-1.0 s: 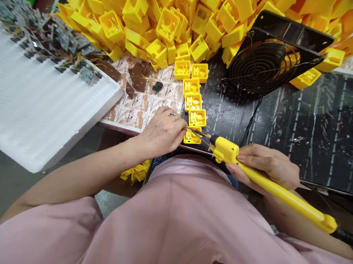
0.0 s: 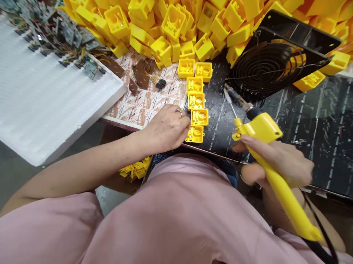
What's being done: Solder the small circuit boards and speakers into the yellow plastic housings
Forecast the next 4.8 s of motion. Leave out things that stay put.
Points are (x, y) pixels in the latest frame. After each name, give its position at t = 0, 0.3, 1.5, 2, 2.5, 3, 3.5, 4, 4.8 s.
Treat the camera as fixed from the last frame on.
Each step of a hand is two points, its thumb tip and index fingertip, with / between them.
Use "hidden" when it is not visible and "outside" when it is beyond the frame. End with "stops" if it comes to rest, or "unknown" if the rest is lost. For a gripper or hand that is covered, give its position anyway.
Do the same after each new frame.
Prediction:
yellow soldering gun: (270, 161) (239, 137) (256, 175) (254, 174) (252, 174) (261, 172) (262, 171) (262, 171) (252, 179)
right hand: (237, 162)/(234, 139) (216, 143)/(212, 135) (230, 165)/(249, 152) unknown

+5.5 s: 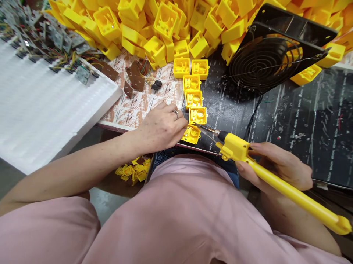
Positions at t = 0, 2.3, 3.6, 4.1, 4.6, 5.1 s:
yellow soldering gun: (262, 172) (261, 151) (222, 112) (296, 133) (262, 159) (261, 161)
left hand: (186, 124)/(179, 127) (186, 134)/(182, 134) (183, 88)/(180, 93) (184, 117)/(184, 122) stops
right hand: (235, 158)/(252, 142) (240, 158)/(252, 130) (200, 125)/(200, 109) (346, 137)/(293, 113) (231, 147)/(240, 148) (234, 152)/(239, 153)

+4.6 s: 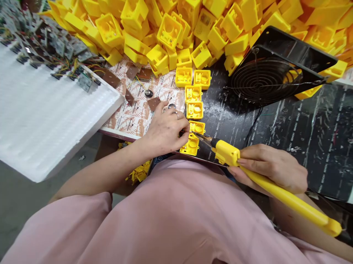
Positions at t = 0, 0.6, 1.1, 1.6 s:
yellow soldering gun: (256, 178) (256, 180) (261, 173) (266, 166)
left hand: (186, 128)/(184, 133) (186, 129)/(184, 132) (187, 128)/(185, 130) (170, 111)/(168, 111)

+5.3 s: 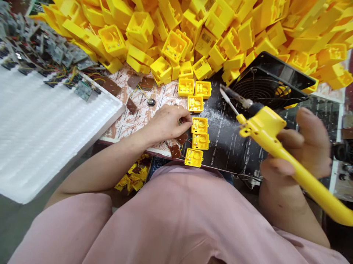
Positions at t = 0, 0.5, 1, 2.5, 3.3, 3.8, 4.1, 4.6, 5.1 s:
yellow soldering gun: (281, 150) (270, 163) (259, 166) (269, 163) (277, 165) (278, 162) (271, 162) (266, 160) (265, 158)
right hand: (266, 157)/(294, 110) (241, 156)/(258, 141) (229, 157)/(239, 159) (239, 155)/(247, 154) (241, 157)/(251, 156) (246, 149)/(271, 131) (243, 152)/(266, 140) (243, 149)/(264, 132) (243, 150)/(261, 134)

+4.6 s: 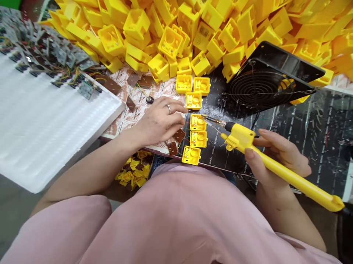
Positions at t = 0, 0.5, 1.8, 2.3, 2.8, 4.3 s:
yellow soldering gun: (265, 159) (265, 157) (256, 161) (280, 160) (279, 163) hidden
yellow plastic housing: (202, 86) (202, 86) (202, 86) (202, 86) (202, 86) (198, 112)
left hand: (182, 121)/(182, 126) (183, 118)/(183, 122) (189, 117)/(188, 118) (178, 151)/(186, 130) (104, 189)/(125, 157) (186, 112)/(203, 107)
right hand: (242, 148)/(263, 129) (242, 148)/(260, 131) (228, 148)/(238, 151) (256, 147)/(267, 139) (257, 150)/(281, 140) unknown

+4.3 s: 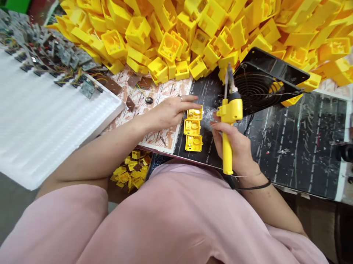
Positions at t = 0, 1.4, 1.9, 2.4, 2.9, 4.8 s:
yellow soldering gun: hidden (217, 135) (276, 151) (262, 173) (248, 193) hidden
brown circuit board with speaker: hidden (129, 104) (158, 103) stops
left hand: (183, 113)/(200, 108) (135, 40)/(144, 40) (181, 137)/(181, 140) (182, 140)/(181, 143) stops

